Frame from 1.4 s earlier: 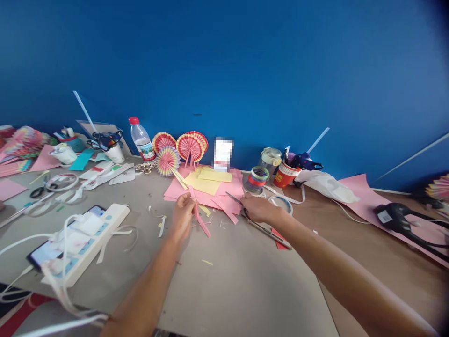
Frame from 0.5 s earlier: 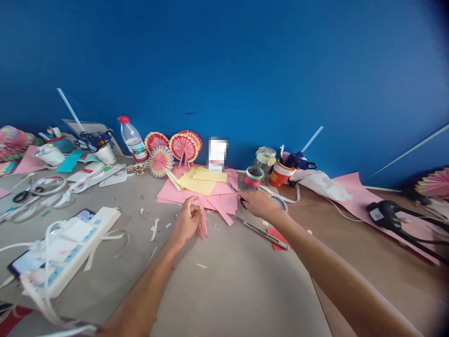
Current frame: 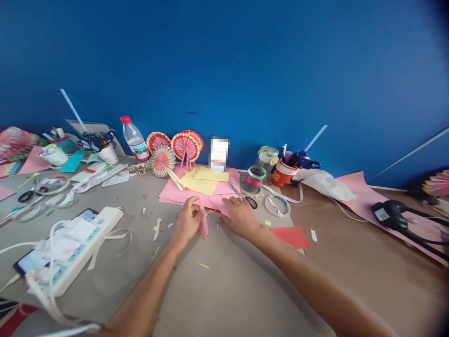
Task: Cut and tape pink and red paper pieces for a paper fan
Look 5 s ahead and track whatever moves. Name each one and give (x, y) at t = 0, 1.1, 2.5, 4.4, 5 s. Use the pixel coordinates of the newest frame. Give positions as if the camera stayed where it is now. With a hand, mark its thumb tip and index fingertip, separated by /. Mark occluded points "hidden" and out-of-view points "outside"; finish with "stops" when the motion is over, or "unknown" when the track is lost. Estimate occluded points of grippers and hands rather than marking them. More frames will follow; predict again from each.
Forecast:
pink paper strip: (201, 228) (200, 227) (191, 233) hidden hidden
pink paper strip: (205, 222) (208, 218) (199, 235) hidden hidden
pink paper strip: (221, 208) (224, 217) (228, 205) hidden hidden
left hand: (203, 211)/(200, 199) (199, 201)/(198, 206) (197, 212)/(192, 209) unknown
right hand: (221, 214)/(222, 205) (228, 218)/(221, 215) (238, 207)/(231, 201) (251, 197)/(245, 192) (242, 201)/(236, 196)

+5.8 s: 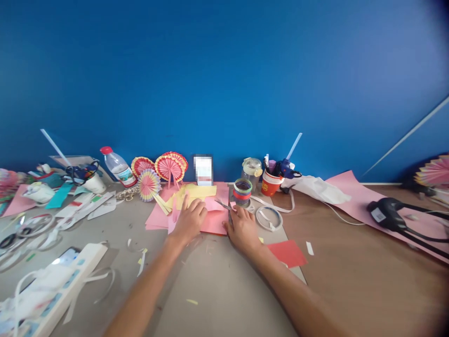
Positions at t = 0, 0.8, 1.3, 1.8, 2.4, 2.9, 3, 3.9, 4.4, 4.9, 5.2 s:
pink paper strip: hidden hidden (172, 210) (172, 210) (172, 210) (172, 210) (172, 210) (172, 210) (172, 210) (173, 208) (177, 201)
pink paper sheet: (207, 218) (214, 230) (221, 255) (226, 257) (227, 257) (227, 257) (227, 258) (226, 279) (218, 279) (222, 275) (222, 275)
left hand: (202, 213)/(207, 215) (185, 229)/(193, 228) (192, 269)/(210, 262) (187, 284)/(215, 277) (195, 286)/(209, 285) (207, 296)/(213, 296) (210, 300)/(214, 296) (209, 282)/(218, 273) (197, 238)/(203, 232) (168, 216)/(167, 210) (174, 208)/(172, 202)
right hand: (226, 221)/(228, 214) (239, 217)/(229, 214) (254, 277)/(240, 277) (249, 286)/(232, 276) (251, 301)/(237, 290) (247, 308)/(243, 304) (246, 310)/(242, 304) (243, 299)/(230, 278) (229, 310)/(218, 279) (216, 305)/(206, 274) (218, 306)/(205, 273)

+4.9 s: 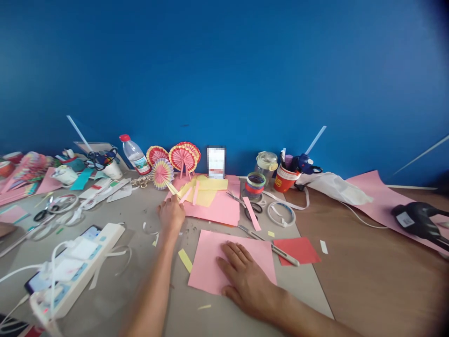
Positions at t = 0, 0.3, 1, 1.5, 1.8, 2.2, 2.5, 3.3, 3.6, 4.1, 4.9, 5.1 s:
pink paper strip: (184, 197) (188, 190) (187, 193) (179, 197) (178, 198) (179, 197) (179, 195) (183, 198) (184, 197) (183, 201) (180, 210) (180, 210)
pink paper strip: (196, 193) (196, 193) (189, 193) (181, 200) (181, 199) (180, 200) (180, 198) (186, 200) (187, 199) (186, 203) (183, 212) (183, 212)
left hand: (180, 204)/(179, 198) (185, 197)/(183, 191) (183, 201)/(183, 201) (175, 207)/(173, 201) (178, 207)/(177, 200) (175, 207)/(176, 199) (176, 205)/(177, 198) (182, 203)/(183, 196) (184, 202)/(185, 196) (189, 203)/(193, 198) (207, 215)/(210, 208) (210, 218)/(213, 210)

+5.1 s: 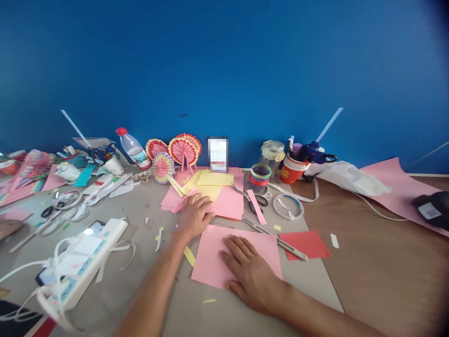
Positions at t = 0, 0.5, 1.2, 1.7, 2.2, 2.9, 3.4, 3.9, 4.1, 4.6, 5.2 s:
pink paper sheet: (236, 257) (236, 257) (236, 257) (236, 257) (236, 257) (236, 257) (236, 257) (234, 263) (235, 264) (245, 275) (246, 279)
folded yellow paper: (215, 179) (215, 179) (221, 179) (217, 178) (253, 222) (237, 246) (244, 224) (249, 204) stops
left hand: (212, 212)/(215, 204) (211, 211)/(218, 207) (217, 193)/(221, 188) (203, 184)/(209, 185) (231, 221)/(239, 224) (208, 226)/(206, 216) (196, 221)/(197, 219) (203, 236)/(208, 232) (205, 238)/(209, 233) (216, 244)/(217, 241) (208, 234)/(213, 232)
right hand: (228, 283)/(219, 255) (227, 283)/(219, 255) (226, 284)/(219, 254) (226, 284)/(219, 254) (253, 225)/(242, 224) (250, 230)/(249, 228) (262, 218)/(262, 216) (271, 211)/(278, 195) (253, 227)/(247, 216) (254, 230)/(245, 224) (258, 226)/(249, 223)

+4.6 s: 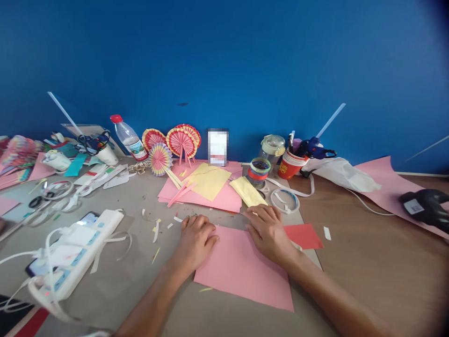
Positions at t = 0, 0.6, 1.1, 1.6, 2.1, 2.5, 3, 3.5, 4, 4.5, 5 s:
pink paper strip: (177, 195) (177, 195) (177, 195) (177, 195) (177, 195) (182, 183) (183, 190) stops
left hand: (214, 236)/(215, 233) (206, 226)/(211, 224) (179, 209)/(178, 201) (174, 208)/(179, 206) (174, 203)/(179, 204) (176, 203)/(178, 200) (176, 201)/(179, 202) (176, 199)/(178, 195) (214, 232)/(221, 238) (213, 225)/(217, 229) (211, 219)/(216, 222)
right hand: (252, 223)/(243, 217) (257, 218)/(247, 215) (246, 228)/(235, 225) (229, 267)/(224, 263) (228, 264)/(225, 262) (227, 264)/(224, 261) (228, 264)/(223, 261) (227, 264)/(223, 262) (227, 265)/(221, 261) (224, 269)/(211, 264) (235, 245)/(232, 246)

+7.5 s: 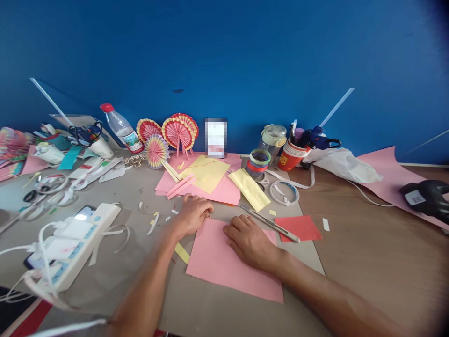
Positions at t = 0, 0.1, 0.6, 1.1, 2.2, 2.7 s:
left hand: (205, 211)/(211, 215) (205, 209)/(212, 213) (212, 211)/(214, 215) (219, 209)/(219, 212) (218, 210)/(220, 204) (219, 207)/(218, 211)
right hand: (231, 239)/(227, 235) (230, 239)/(227, 235) (231, 239)/(227, 235) (237, 233)/(230, 237) (191, 192)/(184, 197) unknown

